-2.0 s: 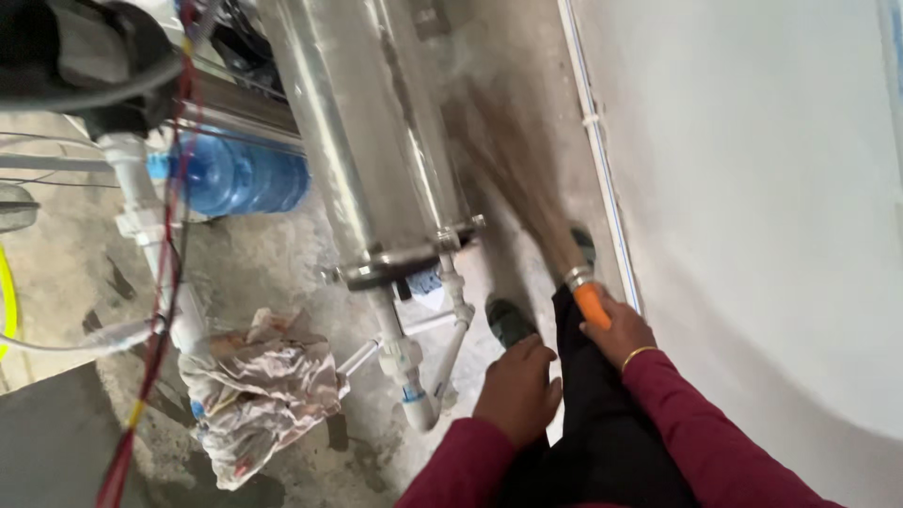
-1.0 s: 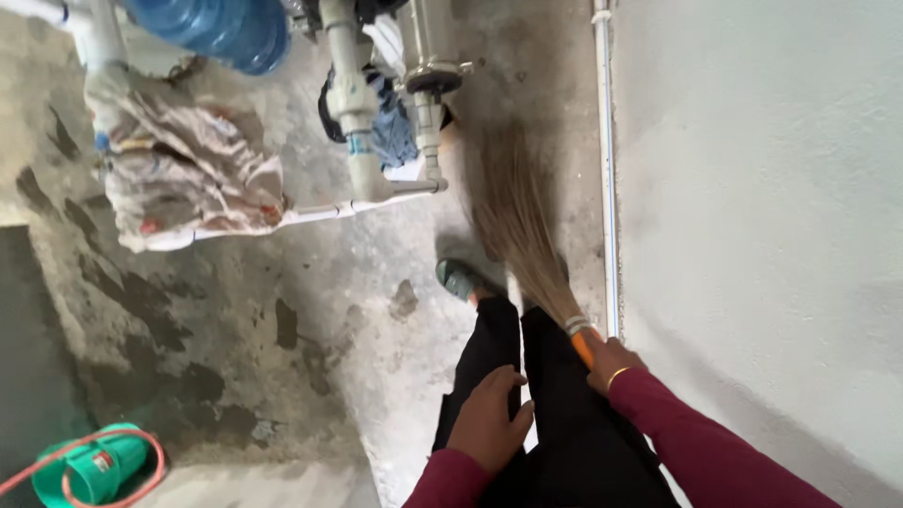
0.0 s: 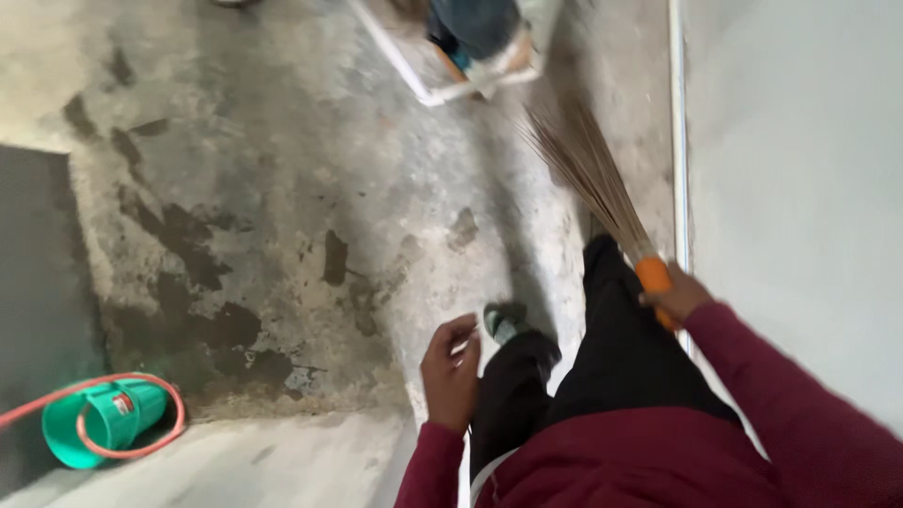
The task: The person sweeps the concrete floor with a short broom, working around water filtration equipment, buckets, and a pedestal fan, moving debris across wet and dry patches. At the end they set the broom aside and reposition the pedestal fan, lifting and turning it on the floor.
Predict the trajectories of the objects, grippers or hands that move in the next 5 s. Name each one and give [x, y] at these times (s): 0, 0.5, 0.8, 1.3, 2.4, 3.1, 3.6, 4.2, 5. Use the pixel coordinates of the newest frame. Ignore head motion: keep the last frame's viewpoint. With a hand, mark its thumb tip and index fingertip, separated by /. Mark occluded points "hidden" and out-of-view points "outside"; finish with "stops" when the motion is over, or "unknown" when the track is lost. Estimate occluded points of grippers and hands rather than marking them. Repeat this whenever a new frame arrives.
short stick broom with orange handle: [610, 209] [545, 204] [440, 211] [201, 151] [214, 249] [175, 368] [160, 354] [209, 321] [96, 217]
left hand: [475, 337]/[474, 322] [385, 371]/[384, 361] [389, 377]/[384, 368] [334, 356]/[333, 350] [257, 363]/[259, 358] [188, 324]/[215, 318] [171, 304]/[190, 300] [208, 291]/[225, 299] [163, 328]/[161, 333]
right hand: [620, 295]/[654, 253] [525, 272]/[550, 272] [417, 294]/[449, 278] [303, 206]/[288, 171] [258, 291]/[263, 255] [255, 332]/[258, 320] [218, 305]/[204, 289] [234, 283]/[233, 282] [144, 229]/[132, 212]

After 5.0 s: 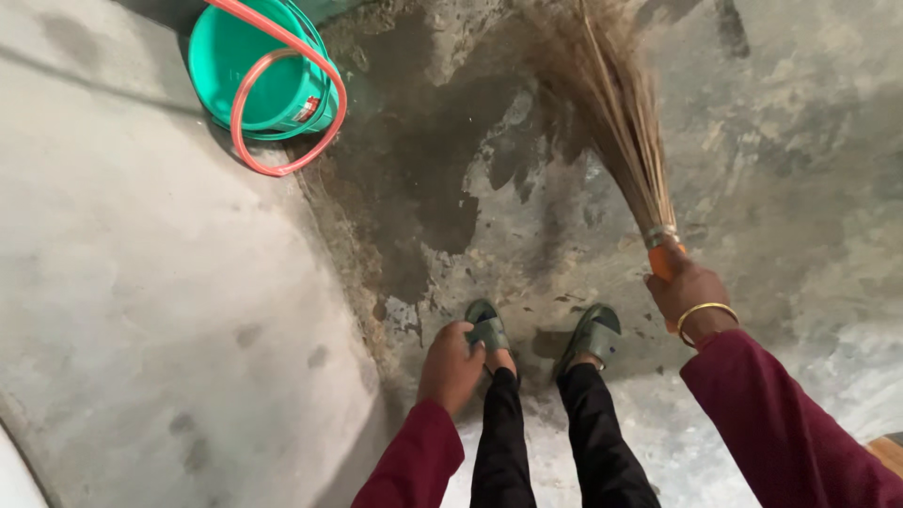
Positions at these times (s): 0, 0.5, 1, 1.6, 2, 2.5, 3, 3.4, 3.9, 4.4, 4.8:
short stick broom with orange handle: [635, 162] [513, 298] [569, 283] [521, 305] [515, 318] [676, 232] [474, 297] [481, 280] [648, 139] [468, 303] [465, 302]
left hand: [486, 334]/[471, 313] [452, 352]/[432, 335] [451, 370]/[427, 355] [486, 373]/[475, 365] [474, 367]/[461, 357] [479, 368]/[467, 362] [459, 370]/[443, 354] [445, 374]/[430, 361] [442, 372]/[426, 357] [450, 367]/[430, 350] [441, 370]/[424, 356]
right hand: [634, 273]/[652, 225] [604, 449]/[590, 395] [614, 398]/[635, 366] [619, 464]/[606, 414] [604, 423]/[619, 400] [674, 338]/[703, 294] [572, 431]/[565, 392] [552, 364]/[576, 338] [625, 245]/[656, 204] [537, 431]/[549, 399] [569, 406]/[580, 383]

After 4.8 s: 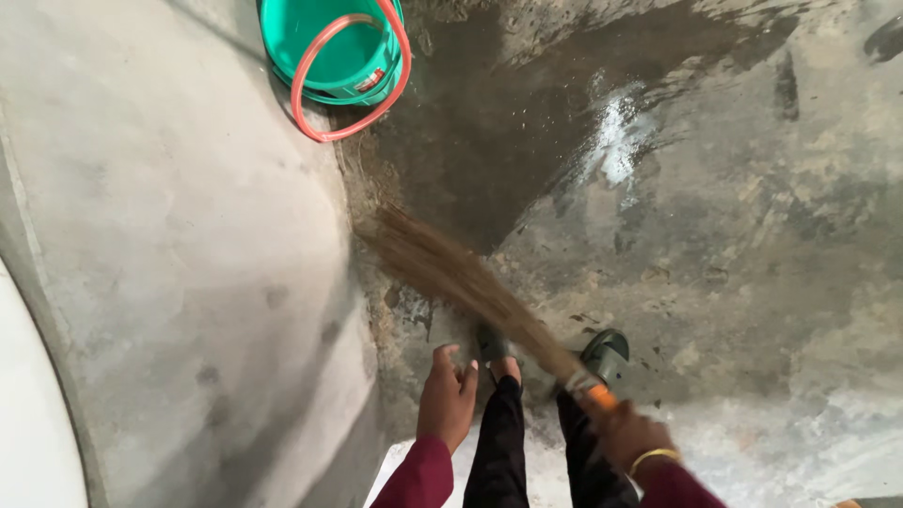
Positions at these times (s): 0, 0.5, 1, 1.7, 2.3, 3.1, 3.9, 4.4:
short stick broom with orange handle: [494, 303] [645, 217] [477, 272] [485, 187] [489, 149] [543, 108] [702, 106] [566, 127]
left hand: [475, 365]/[456, 349] [489, 362]/[474, 344] [349, 257]/[343, 215] [464, 312]/[444, 291] [520, 316]/[511, 311] [562, 329]/[546, 323] [547, 315]/[536, 306] [544, 314]/[535, 309]
right hand: [585, 423]/[598, 403] [649, 338]/[669, 297] [539, 384]/[543, 340] [523, 326]/[535, 272] [510, 263]/[525, 214] [578, 201]/[598, 209] [702, 249]/[727, 203] [630, 214]/[653, 225]

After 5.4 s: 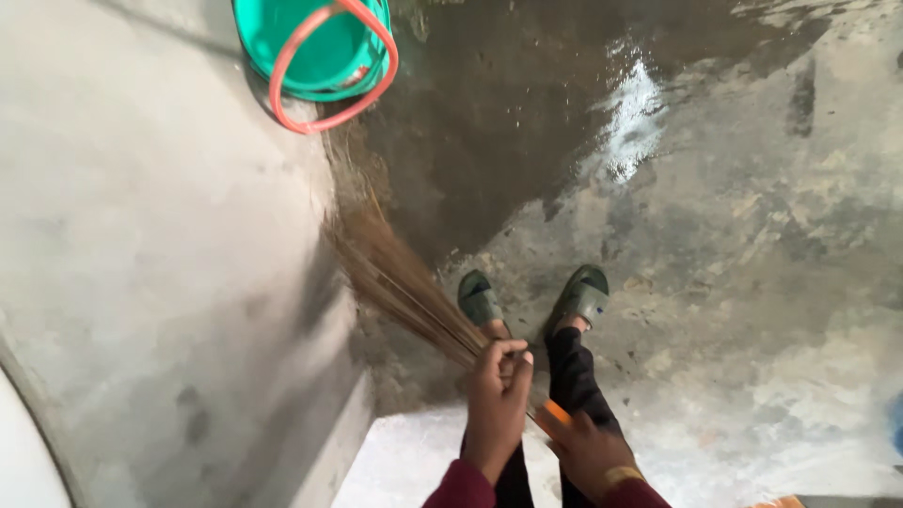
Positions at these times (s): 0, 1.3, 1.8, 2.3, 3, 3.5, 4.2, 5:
short stick broom with orange handle: [444, 325] [523, 294] [678, 251] [865, 232] [610, 277] [828, 210] [545, 321] outside
left hand: [528, 358]/[525, 350] [515, 368]/[513, 359] [517, 370]/[513, 361] [555, 380]/[551, 370] [542, 372]/[535, 361] [554, 377]/[547, 365] [566, 372]/[560, 360] [605, 372]/[597, 359]
right hand: [546, 439]/[534, 400] [608, 444]/[613, 409] [733, 374]/[768, 386] [808, 375]/[854, 359] [673, 379]/[700, 393] [849, 304]/[878, 320] [641, 452]/[637, 414] [850, 386]/outside

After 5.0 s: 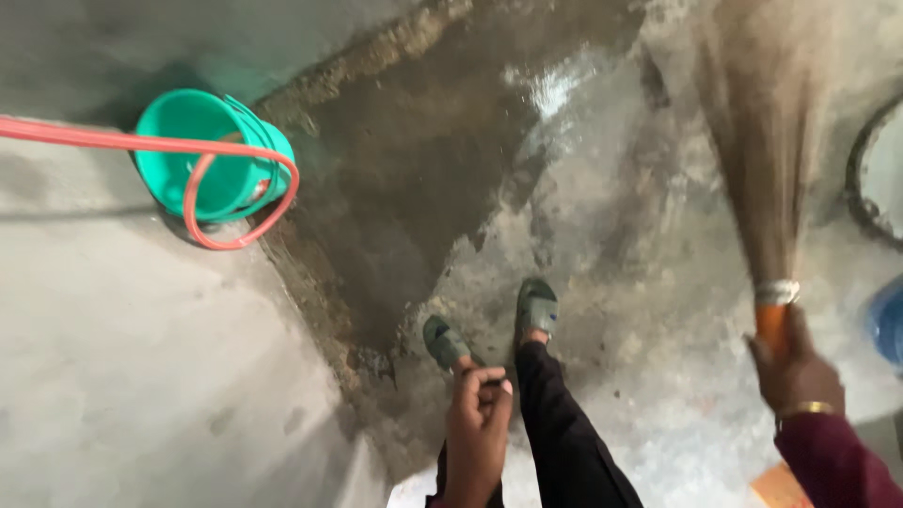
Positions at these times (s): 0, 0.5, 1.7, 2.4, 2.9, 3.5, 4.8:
short stick broom with orange handle: [765, 190] [414, 255] [483, 99] [668, 229] [646, 289] [727, 259] [803, 114]
left hand: [508, 386]/[502, 375] [488, 362]/[481, 351] [380, 371]/[379, 363] [482, 372]/[475, 357] [622, 407]/[617, 407] [658, 362]/[626, 343] [677, 211]/[646, 158]
right hand: [738, 327]/[788, 284] [485, 364]/[482, 306] [524, 202]/[554, 200] [638, 360]/[658, 341] [563, 452]/[591, 388] [745, 478]/[722, 429] [782, 360]/[757, 333]

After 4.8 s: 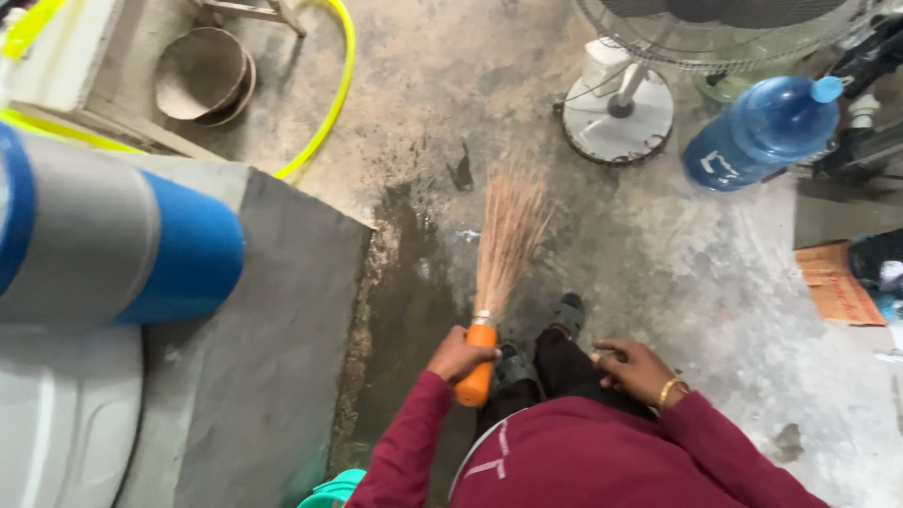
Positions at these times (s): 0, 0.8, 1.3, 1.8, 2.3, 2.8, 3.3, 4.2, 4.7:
short stick broom with orange handle: [495, 275] [565, 262] [678, 368] [598, 348] [682, 465] outside [718, 459] [657, 463] outside
left hand: [500, 350]/[477, 336] [549, 327]/[526, 311] [614, 423]/[615, 402] [603, 420]/[601, 414] [583, 496]/[579, 482] [554, 490]/[549, 482] [526, 475]/[522, 471] [525, 466]/[524, 468] [601, 424]/[597, 420]
right hand: [588, 353]/[586, 340] [571, 285]/[554, 311] [620, 405]/[621, 402] [564, 468]/[597, 435] outside outside [628, 469]/[660, 475] outside outside

